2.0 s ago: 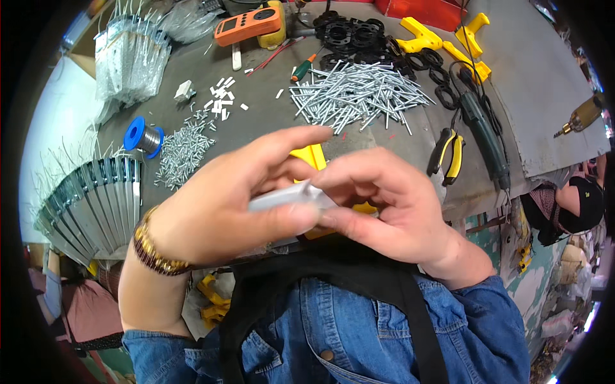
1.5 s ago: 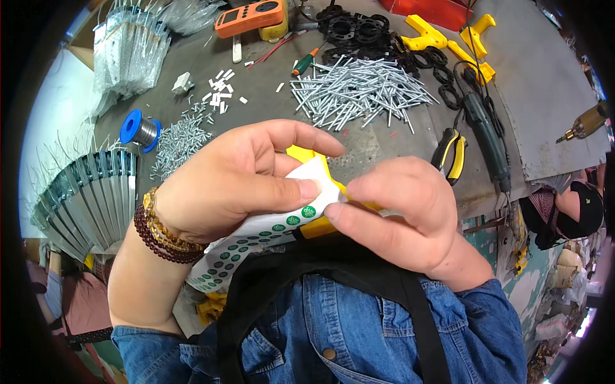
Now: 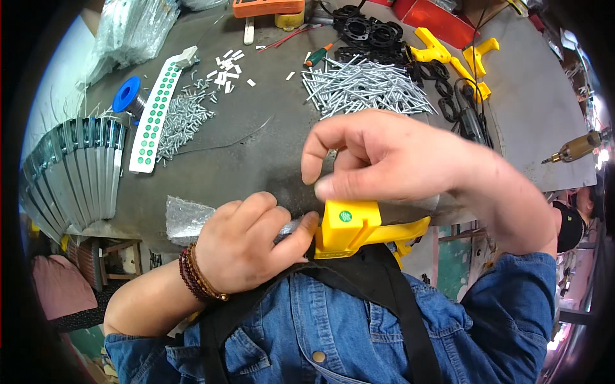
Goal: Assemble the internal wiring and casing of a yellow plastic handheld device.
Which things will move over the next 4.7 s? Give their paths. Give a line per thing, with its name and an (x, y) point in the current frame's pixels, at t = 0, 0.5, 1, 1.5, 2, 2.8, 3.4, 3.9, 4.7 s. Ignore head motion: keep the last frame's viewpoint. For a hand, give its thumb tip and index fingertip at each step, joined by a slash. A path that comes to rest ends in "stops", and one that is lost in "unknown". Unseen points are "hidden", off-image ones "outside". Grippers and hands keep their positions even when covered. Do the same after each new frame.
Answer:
yellow plastic device with bubble-wrapped blade: (312, 228) (277, 181) (295, 190) (286, 182) (289, 184) (285, 187) (279, 192) (280, 197) (283, 192)
small indicator lamp with red and black leads: (286, 37) (286, 37) (286, 37) (293, 50) (301, 68) (355, 183) (329, 171) (345, 145) (310, 168)
small indicator lamp with red and black leads: (289, 38) (289, 38) (289, 38) (278, 76) (265, 130) (244, 117) (244, 117) (244, 117) (326, 149)
left hand: (293, 245)/(306, 227) (267, 211)/(288, 182) (300, 207)/(295, 194) (301, 210)/(302, 196) (302, 207)/(298, 188) (294, 167)/(285, 170) (295, 168)/(285, 169) (297, 170)/(288, 170) (297, 174)/(286, 173)
right hand: (334, 193)/(327, 177) (449, 163)/(449, 159) (312, 34)/(304, 31) (307, 33)/(294, 28) (296, 103)/(292, 98) (339, 181)/(334, 174) (337, 175)/(331, 161) (328, 182)/(342, 168) (348, 172)/(334, 153)

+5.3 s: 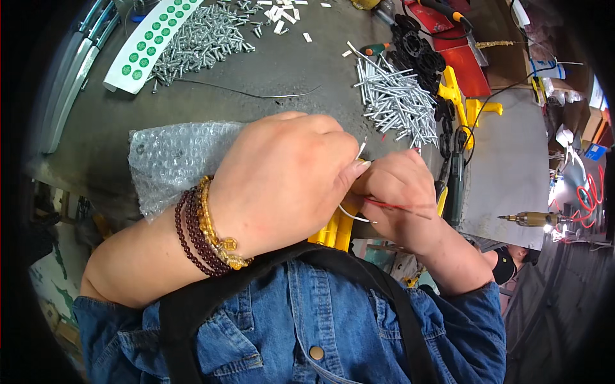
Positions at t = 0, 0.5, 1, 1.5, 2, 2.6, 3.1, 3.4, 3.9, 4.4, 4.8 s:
yellow plastic device with bubble-wrapped blade: (325, 192) (328, 190) (326, 184) (318, 177) (315, 175) (318, 186) stops
small indicator lamp with red and black leads: (373, 158) (374, 146) (379, 156) (371, 142) (367, 139) (371, 142) (363, 157) (356, 151) (361, 157) (348, 154) (348, 157)
small indicator lamp with red and black leads: (386, 204) (364, 133) (391, 162) (390, 151) (385, 150) (385, 157) (390, 174) (381, 164) (387, 170) (370, 163) (370, 166)
left hand: (350, 166)/(331, 162) (350, 167)/(330, 163) (340, 166)/(332, 156) (338, 163)/(332, 156) (334, 164)/(332, 150) (346, 175)/(344, 157) (355, 140)/(352, 133) outside/(197, 72) (329, 154)/(326, 143) (335, 156)/(334, 141) (338, 155)/(338, 140)
right hand: (360, 203)/(366, 191) (348, 195)/(340, 169) (363, 169)/(365, 163) (373, 175)/(373, 167) (366, 168)/(361, 161) (369, 165)/(372, 152) (363, 176)/(378, 162) (355, 168)/(352, 163) (366, 177)/(353, 171) (357, 173)/(347, 172) (354, 174)/(346, 176)

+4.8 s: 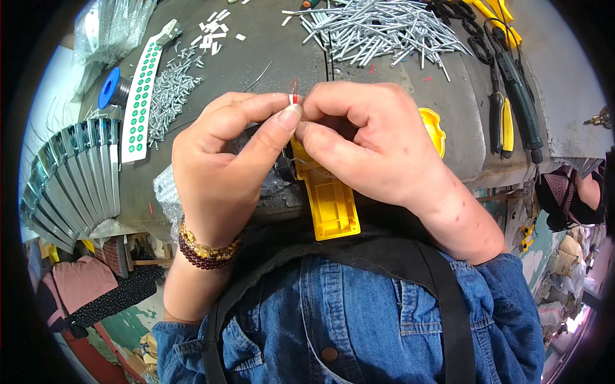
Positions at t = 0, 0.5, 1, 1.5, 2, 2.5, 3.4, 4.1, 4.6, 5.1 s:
small indicator lamp with red and black leads: (302, 115) (327, 141) (332, 135) (337, 112) (346, 108) (359, 106) (341, 120) (346, 122) (345, 117) (339, 122)
small indicator lamp with red and black leads: (300, 115) (328, 141) (331, 131) (332, 106) (337, 102) (348, 94) (334, 112) (338, 113) (333, 109) (332, 111)
short white insulating sleeve: hidden hidden hidden hidden hidden (223, 34) (355, 127) (381, 127) (351, 137) (334, 138)
left hand: (288, 120)/(283, 106) (285, 128)/(287, 116) (307, 150)/(301, 144) (324, 147)/(314, 142) (329, 142)/(319, 136) (341, 143)/(334, 136) (329, 144)/(317, 137) (335, 143)/(312, 139) (325, 149)/(312, 134) (308, 154)/(296, 143)
right hand: (310, 130)/(317, 136) (346, 110)/(322, 99) (351, 150)/(351, 140) (358, 141)/(364, 132) (367, 133)/(371, 126) (227, 26)/(236, 19) (359, 132)/(358, 121) (394, 139)/(386, 122) (368, 139)/(353, 122) (354, 142)/(346, 120)

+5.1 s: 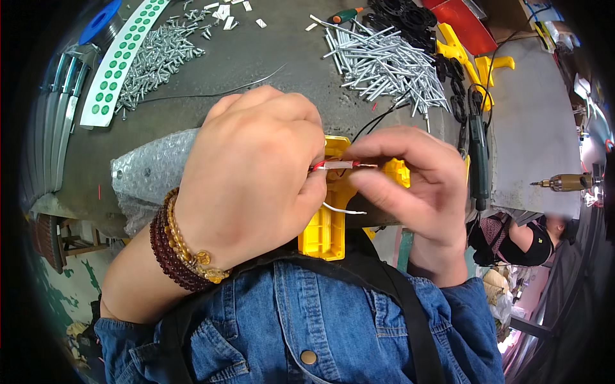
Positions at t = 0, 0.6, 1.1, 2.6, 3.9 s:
small indicator lamp with red and black leads: (346, 152) (345, 159) (344, 159) (350, 204) hidden
small indicator lamp with red and black leads: (353, 142) (353, 151) (349, 155) (357, 153) (357, 153)
short white insulating sleeve: (337, 165) (345, 137) hidden (341, 169) (341, 169)
left hand: (304, 174)/(297, 160) (319, 152)/(316, 141) (317, 150)/(308, 136) (326, 209)/(325, 195) (330, 199)/(329, 192)
right hand: (355, 174)/(357, 153) (368, 157)/(381, 149) (356, 143)/(359, 137) (350, 211)/(362, 203) (339, 204)/(361, 209)

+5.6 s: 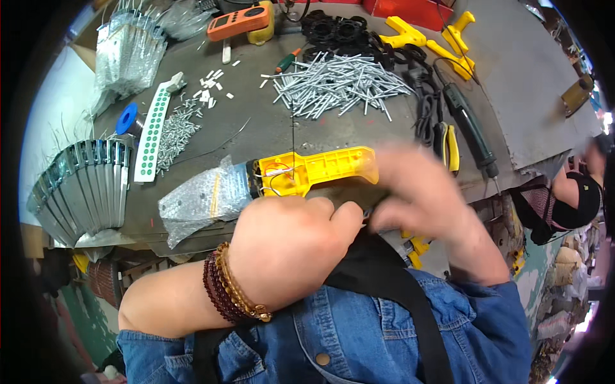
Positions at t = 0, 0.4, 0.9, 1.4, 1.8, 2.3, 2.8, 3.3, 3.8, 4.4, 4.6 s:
short white insulating sleeve: hidden hidden (244, 69) (307, 210) (305, 213) (308, 213) (320, 231) (343, 228) (336, 228) hidden hidden
black power cord with blue and brown leads: (426, 125) (418, 142) (415, 143) (411, 146) (411, 149) (412, 153) (412, 153) (407, 152) (403, 147) (401, 146) (395, 138)
left hand: (339, 229)/(333, 227) (262, 92)/(258, 86) (238, 77)/(238, 72) (296, 218)/(292, 199) (298, 225)/(288, 209) (300, 222)/(288, 217) (298, 238)/(301, 233) (320, 241)/(327, 233) (305, 239)/(305, 224) (279, 203)/(283, 190) (283, 196)/(285, 186)
right hand: (403, 148)/(415, 129) (345, 234)/(353, 223) (345, 232)/(354, 221) (341, 212)/(341, 203) (334, 222)/(338, 216) (332, 218)/(353, 224) (334, 237)/(340, 224) (338, 248)/(325, 197) (335, 246)/(326, 214) (332, 222)/(331, 219) (315, 202)/(313, 200)

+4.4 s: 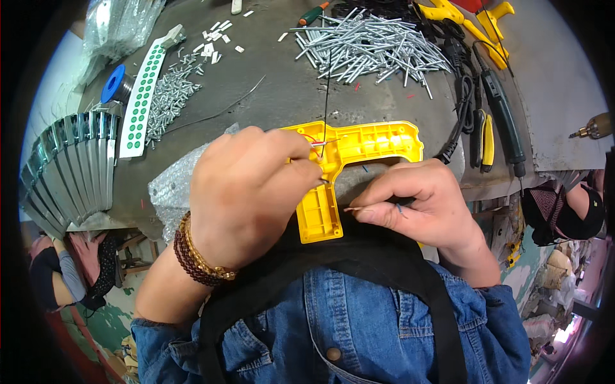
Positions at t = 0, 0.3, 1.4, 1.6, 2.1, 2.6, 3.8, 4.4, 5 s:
small indicator lamp with red and black leads: (312, 150) (310, 150) (303, 150) (305, 148) (305, 149) (305, 149) (308, 166) hidden hidden
small indicator lamp with red and black leads: (324, 134) (324, 134) (324, 134) (324, 134) (324, 134) (324, 134) (331, 127) (354, 117) (361, 131)
short white insulating sleeve: hidden hidden hidden hidden hidden hidden (377, 164) (366, 149) (367, 161)
black power cord with blue and brown leads: (455, 134) (451, 123) (433, 114) (436, 117) (441, 117) (440, 116) (457, 73) (458, 84) (454, 60)
left hand: (298, 186)/(305, 171) (304, 177)/(309, 167) (307, 185)/(319, 167) (304, 187)/(312, 174) (313, 196)/(321, 186) (319, 203)/(320, 186) (331, 109)/(325, 90) (344, 120)/(345, 103) (349, 134)/(350, 128)
right hand: (365, 215)/(362, 210) (345, 189)/(342, 184) (343, 179)/(345, 171) (358, 188)/(356, 181) (361, 185)/(359, 174) (361, 190)/(359, 182) (391, 165)/(382, 146) (371, 129)/(366, 123) (382, 119)/(389, 106)

